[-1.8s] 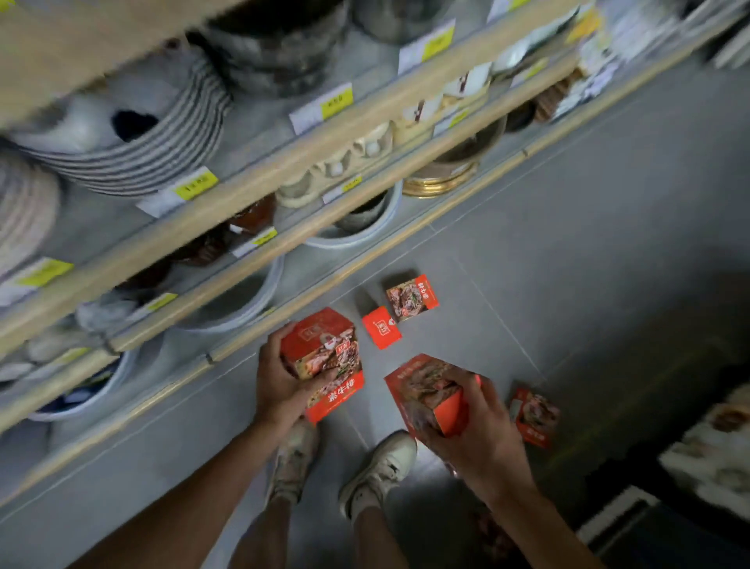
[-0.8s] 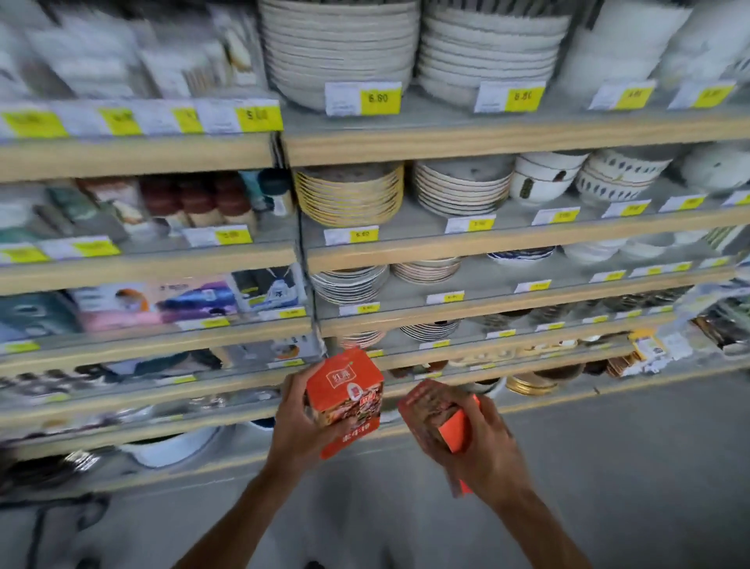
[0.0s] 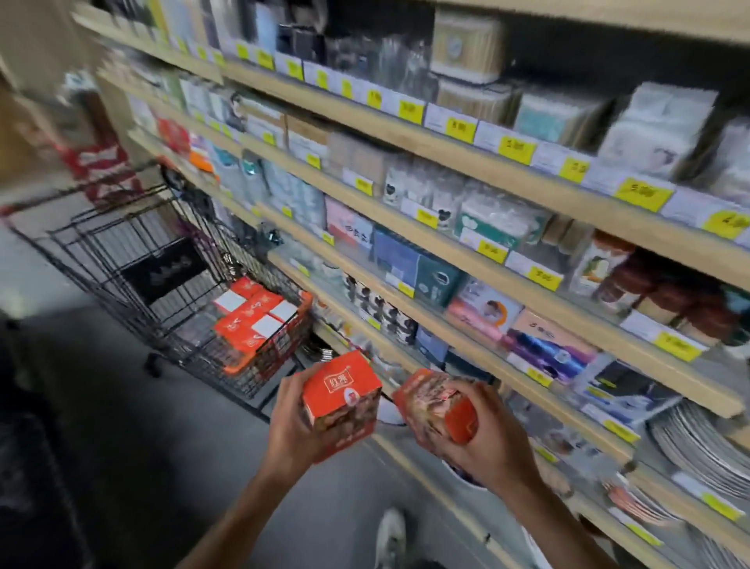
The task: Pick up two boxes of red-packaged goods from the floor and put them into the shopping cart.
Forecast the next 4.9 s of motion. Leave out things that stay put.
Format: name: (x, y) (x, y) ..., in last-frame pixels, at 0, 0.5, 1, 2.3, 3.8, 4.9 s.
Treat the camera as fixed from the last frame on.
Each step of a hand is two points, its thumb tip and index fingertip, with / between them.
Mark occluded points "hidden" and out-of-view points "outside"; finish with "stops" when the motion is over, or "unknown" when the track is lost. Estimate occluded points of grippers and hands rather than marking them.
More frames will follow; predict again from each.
red food box: (342, 402) (238, 325) (145, 292) (145, 264) (201, 310) (201, 310)
red food box: (437, 407) (312, 304) (219, 272) (204, 247) (201, 254) (211, 280)
left hand: (359, 428)/(328, 367) (260, 339)/(213, 302) (169, 299)/(111, 280) (156, 263)/(118, 264) (180, 290)/(165, 290) (162, 266)/(151, 264)
right hand: (425, 440)/(448, 388) (315, 332)/(316, 289) (225, 291)/(220, 254) (202, 253)/(201, 231) (197, 258)/(198, 241) (205, 286)/(206, 265)

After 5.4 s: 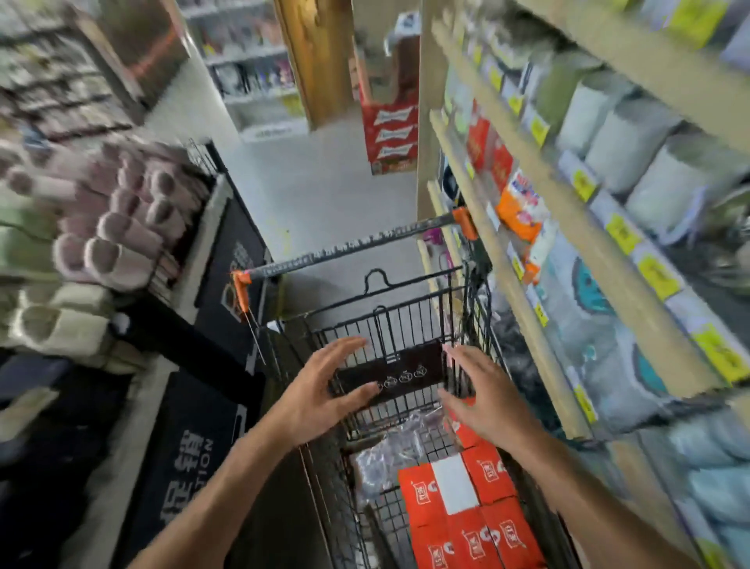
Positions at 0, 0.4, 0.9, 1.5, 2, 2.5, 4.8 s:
left hand: (375, 383)/(368, 336) (361, 421)/(378, 338) outside unknown
right hand: (436, 389)/(445, 342) (476, 454)/(500, 361) outside unknown

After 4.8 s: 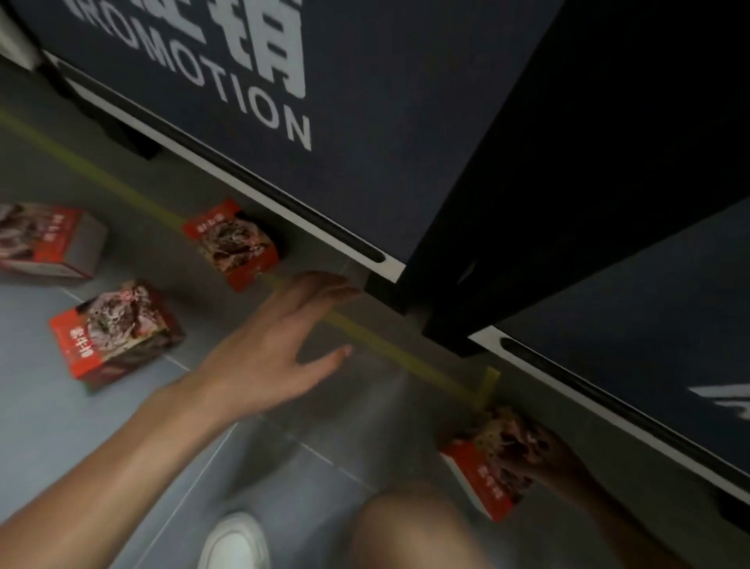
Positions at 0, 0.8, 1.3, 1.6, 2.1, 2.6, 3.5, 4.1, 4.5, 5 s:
red food box: (492, 462) (407, 399) (327, 340) (314, 328) (291, 336) (276, 336) hidden hidden hidden hidden
red food box: (117, 332) (117, 332) (128, 325) (140, 324) (129, 329) (172, 334) outside hidden hidden hidden

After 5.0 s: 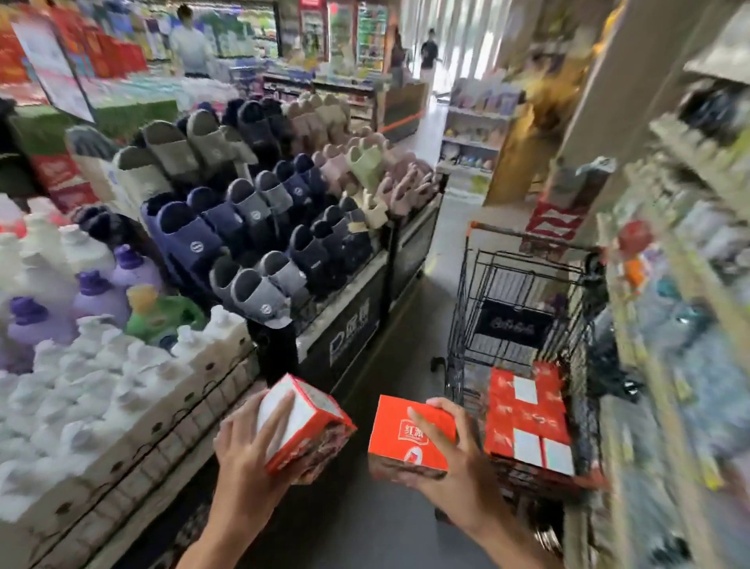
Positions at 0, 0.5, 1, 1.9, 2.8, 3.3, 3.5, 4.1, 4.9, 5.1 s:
red food box: (411, 438) (562, 393) (581, 347) (554, 323) (535, 363) (542, 351) stops
red food box: (305, 427) (476, 363) (517, 320) (506, 318) (499, 338) (501, 343) (505, 339) (512, 362) (528, 336) (528, 336)
left hand: (309, 466)/(292, 396) (480, 383)/(469, 335) (523, 328)/(514, 300) (512, 320)/(499, 300) (506, 341)/(499, 322) (506, 341)/(495, 322) (513, 340)/(499, 323) (521, 366)/(511, 350) (549, 281)/(548, 275) (559, 248)/(560, 240)
right hand: (397, 475)/(410, 408) (536, 425)/(563, 374) (557, 377)/(586, 344) (547, 334)/(567, 324) (519, 373)/(538, 364) (544, 357)/(555, 355) (550, 358)/(562, 353) (553, 365)/(565, 359) (569, 296)/(573, 288) (581, 271)/(585, 264)

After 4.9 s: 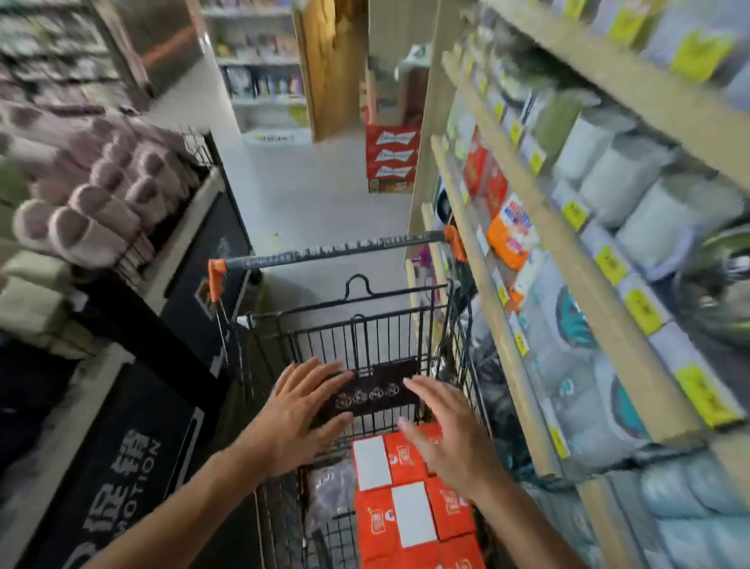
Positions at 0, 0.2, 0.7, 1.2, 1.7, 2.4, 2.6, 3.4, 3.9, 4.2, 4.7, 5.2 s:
left hand: (349, 412)/(352, 368) (319, 388)/(328, 328) (220, 397)/(276, 289) unknown
right hand: (402, 418)/(406, 376) (398, 411)/(406, 355) (380, 445)/(424, 342) unknown

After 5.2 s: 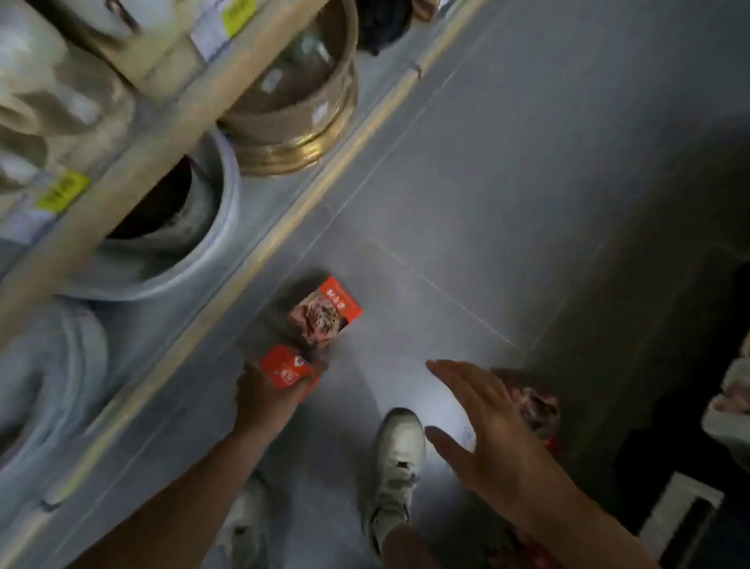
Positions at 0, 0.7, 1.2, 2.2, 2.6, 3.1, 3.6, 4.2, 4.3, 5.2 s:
red food box: (287, 368) (286, 377) (244, 395) (243, 404) (247, 400) (255, 404) (187, 397) hidden hidden hidden
red food box: (325, 311) (325, 311) (325, 311) (321, 316) (343, 316) (345, 315) (353, 299) hidden hidden hidden
left hand: (327, 372)/(268, 364) (320, 371)/(257, 379) (273, 403)/(206, 383) (269, 420)/(209, 386) (269, 420)/(211, 381) (279, 423)/(221, 384) (205, 465)/(135, 362) unknown
right hand: (421, 429)/(425, 364) (355, 386)/(346, 352) (320, 376)/(328, 324) (305, 352)/(307, 308) (329, 342)/(353, 299) (320, 340)/(360, 297) (335, 366)/(376, 262) unknown

